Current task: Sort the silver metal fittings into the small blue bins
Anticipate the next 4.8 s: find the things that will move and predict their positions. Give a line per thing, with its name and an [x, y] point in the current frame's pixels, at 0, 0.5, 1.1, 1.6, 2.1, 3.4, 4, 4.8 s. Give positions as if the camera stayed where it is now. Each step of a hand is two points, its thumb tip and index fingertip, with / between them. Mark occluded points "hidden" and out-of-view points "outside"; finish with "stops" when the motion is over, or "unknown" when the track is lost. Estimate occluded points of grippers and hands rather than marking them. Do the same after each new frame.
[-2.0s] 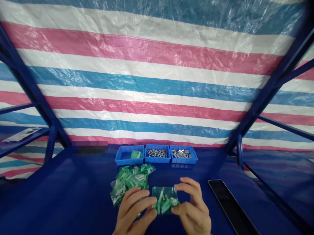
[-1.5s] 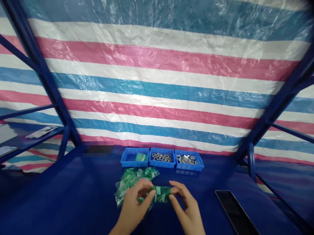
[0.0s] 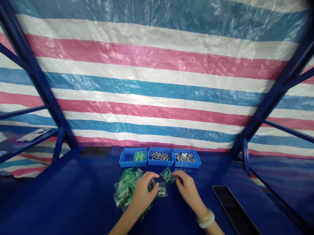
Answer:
green bag of metal fittings: [167, 176] [167, 176] [167, 176] [167, 176] [167, 176] [174, 183] [166, 201] [156, 185]
green bag of metal fittings: [160, 190] [157, 189] [161, 199] [163, 201] [138, 155] stops
left hand: [156, 184]/[160, 179] [151, 190]/[155, 187] [156, 198]/[156, 194] [152, 206]/[158, 215] [137, 153]/[135, 151] [145, 163]/[141, 154] [160, 201]/[160, 198] [149, 179]/[147, 181]
right hand: [177, 178]/[170, 176] [166, 193]/[160, 193] [164, 200]/[167, 203] [176, 200]/[172, 210] [171, 188]/[168, 187] [175, 184]/[172, 186] [169, 203]/[170, 205] [177, 195]/[174, 187]

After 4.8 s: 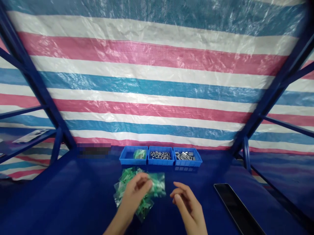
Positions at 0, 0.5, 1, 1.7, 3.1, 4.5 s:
green bag of metal fittings: [156, 184] [140, 153] [138, 155] [138, 155] hidden hidden
green bag of metal fittings: hidden hidden hidden hidden [160, 197] [130, 151]
left hand: [149, 178]/[147, 180] [139, 149]/[137, 147] [124, 154]/[126, 151] [133, 152]/[133, 150] [152, 185]/[155, 183] [130, 149]/[128, 148]
right hand: [178, 194]/[174, 185] [178, 200]/[174, 201] [174, 201]/[171, 203] [171, 204]/[167, 210] [166, 194]/[164, 190] [178, 194]/[175, 192]

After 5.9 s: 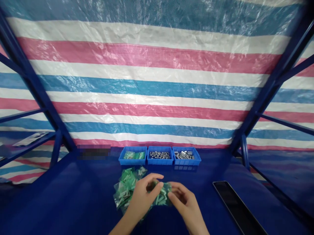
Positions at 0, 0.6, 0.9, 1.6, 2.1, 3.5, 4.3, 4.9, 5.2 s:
green bag of metal fittings: [162, 194] [166, 202] [166, 206] [137, 155] [138, 156] [138, 156] hidden hidden hidden
green bag of metal fittings: hidden hidden hidden hidden hidden [166, 201] [128, 153] stops
left hand: [160, 182]/[163, 179] [150, 203]/[156, 213] [152, 205]/[156, 212] [136, 152]/[134, 150] [137, 167]/[135, 167] [150, 202]/[159, 216] [126, 150]/[124, 149] [145, 173]/[141, 172] [145, 179]/[146, 177]
right hand: [169, 192]/[168, 186] [177, 202]/[174, 212] [180, 204]/[175, 212] [177, 196]/[175, 198] [169, 197]/[166, 201] [183, 198]/[180, 212] [174, 202]/[170, 199] [171, 204]/[167, 203] [170, 202]/[167, 202]

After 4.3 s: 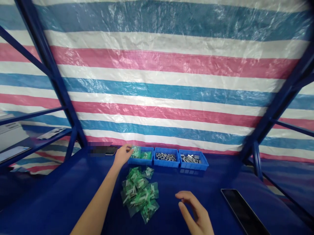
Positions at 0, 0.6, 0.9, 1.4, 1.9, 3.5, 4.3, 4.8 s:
green bag of metal fittings: [149, 172] [149, 172] [152, 174] [170, 194] [173, 198] hidden hidden hidden
left hand: [134, 149]/[132, 148] [151, 173]/[147, 171] [151, 178]/[152, 176] [171, 203]/[163, 196] [158, 200]/[165, 211] [141, 151]/[139, 147] [139, 152]/[136, 149] [148, 166]/[147, 160]
right hand: [181, 203]/[177, 199] [178, 204]/[173, 203] [177, 202]/[173, 202] [174, 194]/[172, 199] [184, 203]/[180, 212] [181, 202]/[177, 204] [180, 208]/[175, 211] [176, 209]/[172, 213]

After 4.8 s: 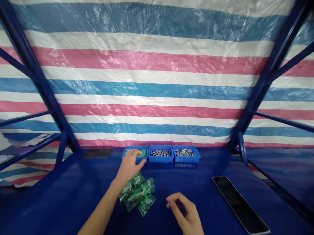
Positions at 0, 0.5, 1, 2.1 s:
green bag of metal fittings: [149, 185] [153, 183] [163, 195] [165, 194]
left hand: [143, 163]/[142, 158] [154, 190]/[159, 181] [168, 184]/[169, 177] [151, 193]/[155, 197]
right hand: [170, 198]/[167, 203] [169, 199]/[166, 203] [168, 192]/[168, 191] [175, 194]/[173, 198]

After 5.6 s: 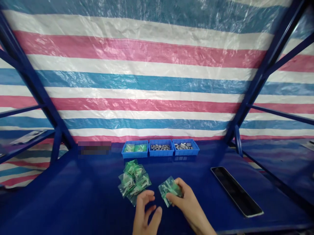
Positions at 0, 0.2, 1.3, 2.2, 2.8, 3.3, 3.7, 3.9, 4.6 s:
green bag of metal fittings: [170, 191] [170, 195] [155, 171] [130, 147] [132, 146] [132, 146] [132, 146] [132, 146] hidden
green bag of metal fittings: hidden hidden hidden [134, 167] [138, 161] [161, 166] [163, 169] [161, 170] [141, 147]
left hand: [159, 202]/[153, 193] [163, 195]/[161, 194] [148, 170]/[147, 167] [127, 145]/[128, 141] [135, 160]/[136, 156] [154, 168]/[154, 170] [150, 174]/[156, 179] [154, 170]/[152, 170] [139, 146]/[136, 142]
right hand: [166, 195]/[171, 193] [166, 202]/[170, 197] [159, 173]/[157, 167] [165, 170]/[162, 171] [166, 168]/[163, 169] [164, 169]/[165, 170] [170, 169]/[167, 176] [166, 169]/[165, 168] [168, 165]/[166, 166]

